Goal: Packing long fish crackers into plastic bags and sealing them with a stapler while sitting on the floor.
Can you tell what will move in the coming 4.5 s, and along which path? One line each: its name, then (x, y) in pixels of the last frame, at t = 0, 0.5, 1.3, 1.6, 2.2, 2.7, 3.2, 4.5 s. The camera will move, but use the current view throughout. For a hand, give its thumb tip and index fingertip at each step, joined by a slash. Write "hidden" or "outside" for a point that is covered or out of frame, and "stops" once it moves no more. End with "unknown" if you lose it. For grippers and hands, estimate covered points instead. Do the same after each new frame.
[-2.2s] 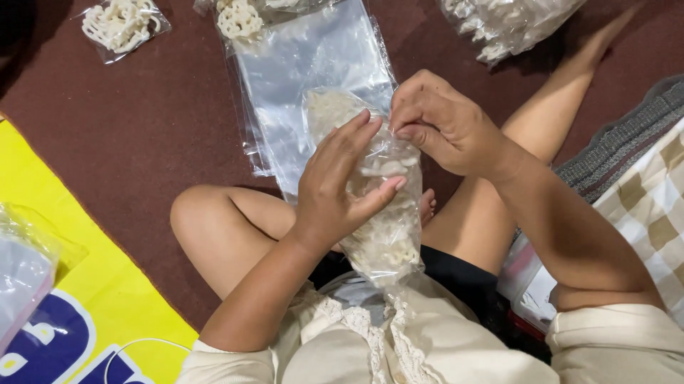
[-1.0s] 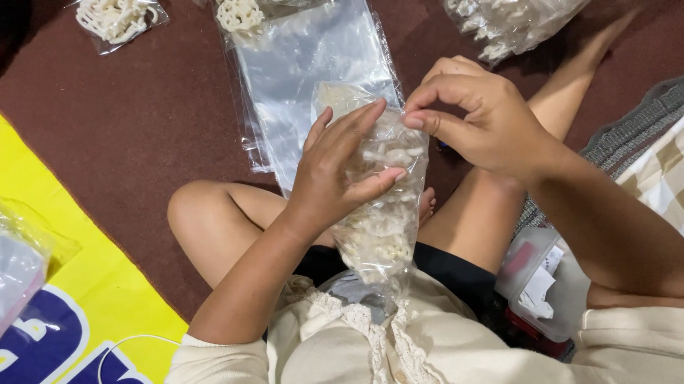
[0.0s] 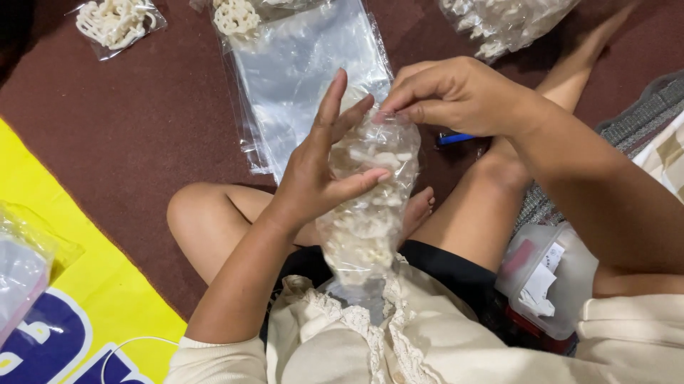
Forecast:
clear plastic bag filled with fish crackers: (367, 194) (352, 199) (352, 201) (362, 186) (363, 183) (367, 182) (371, 184) (370, 190)
left hand: (390, 177)/(349, 90) (373, 186)/(333, 80) (376, 190)/(341, 97) (380, 156)/(348, 91) (381, 162)/(368, 103) (366, 127)/(373, 115) (372, 137)/(378, 132) (368, 153)/(379, 152)
right hand: (399, 122)/(377, 119) (383, 132)/(371, 138) (382, 124)/(374, 129) (394, 111)/(386, 97) (390, 111)/(404, 108) (386, 108)/(386, 114) (378, 120)/(379, 120) (380, 141)/(374, 137)

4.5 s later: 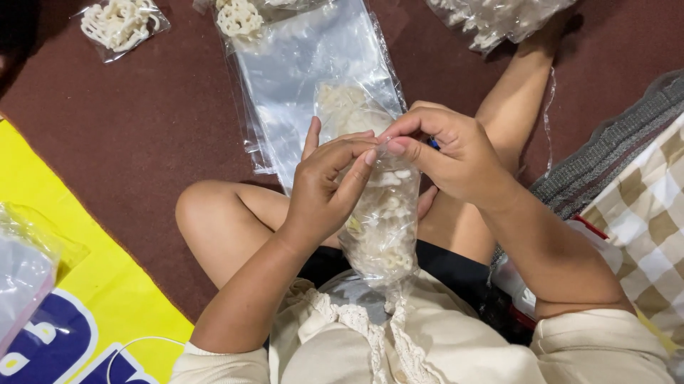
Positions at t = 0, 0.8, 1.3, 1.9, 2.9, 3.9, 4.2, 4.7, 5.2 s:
left hand: (373, 153)/(383, 152) (375, 147)/(379, 141) (372, 157)/(363, 140) (368, 153)/(369, 150) (364, 160)/(371, 157) (356, 159)/(362, 160) (362, 164)/(359, 153) (371, 167)/(365, 155) (372, 164)/(371, 156)
right hand: (385, 141)/(378, 137) (393, 150)/(401, 151) (381, 143)/(382, 143) (382, 137)/(384, 121) (382, 152)/(371, 135) (380, 153)/(365, 136) (380, 162)/(367, 138) (386, 166)/(384, 140) (393, 161)/(394, 159)

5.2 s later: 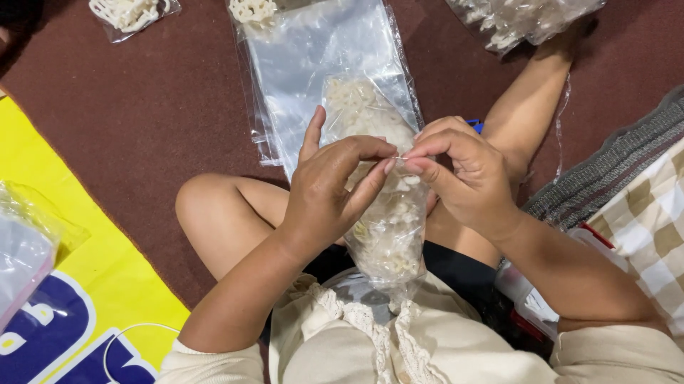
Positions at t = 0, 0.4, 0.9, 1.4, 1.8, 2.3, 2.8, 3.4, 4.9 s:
blue stapler: (468, 129) (468, 129) (468, 129) (468, 129) (468, 129) hidden hidden (449, 137) (424, 177)
left hand: (389, 163)/(389, 155) (388, 165)/(377, 147) (379, 157)/(375, 146) (390, 161)/(390, 162) (389, 163)/(393, 160) (385, 165)/(373, 148) (392, 170)/(391, 150) (376, 152)/(371, 140) (396, 173)/(394, 168)
right hand: (410, 162)/(410, 159) (408, 166)/(408, 159) (417, 142)/(410, 121) (398, 137)/(399, 113) (397, 150)/(388, 111) (395, 181)/(391, 144) (403, 159)/(396, 152) (462, 151)/(452, 115) (439, 173)/(442, 167)

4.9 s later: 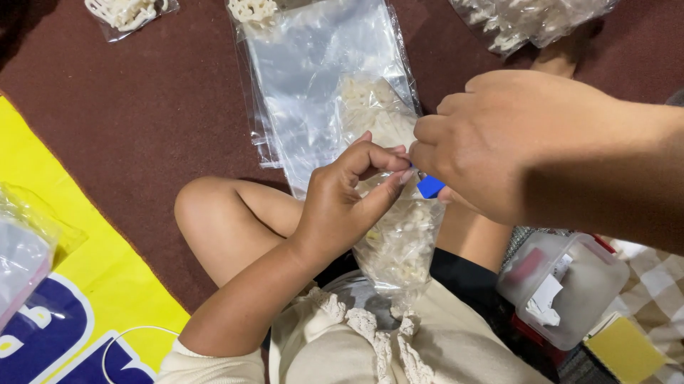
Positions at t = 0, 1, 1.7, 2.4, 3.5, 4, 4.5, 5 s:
clear plastic bag filled with fish crackers: (391, 194) (387, 191) (384, 133) (410, 119) (392, 177) (395, 180) (398, 191) (404, 193)
blue stapler: (432, 182) (484, 59) (459, 163) (459, 163) (459, 163) (459, 163) (459, 163) hidden
left hand: (404, 178)/(402, 173) (395, 156)/(396, 127) (351, 14)/(351, 31) (332, 36)/(324, 61) (388, 247)/(360, 173) (387, 241)/(356, 187) (366, 191)/(344, 136) (410, 166)/(415, 141)
right hand: (447, 178)/(450, 171) (461, 97)/(447, 42) (423, 161)/(426, 136) (462, 188)/(461, 191) (470, 147)/(430, 144) (454, 128)/(445, 72) (396, 128)/(388, 131) (438, 126)/(412, 127)

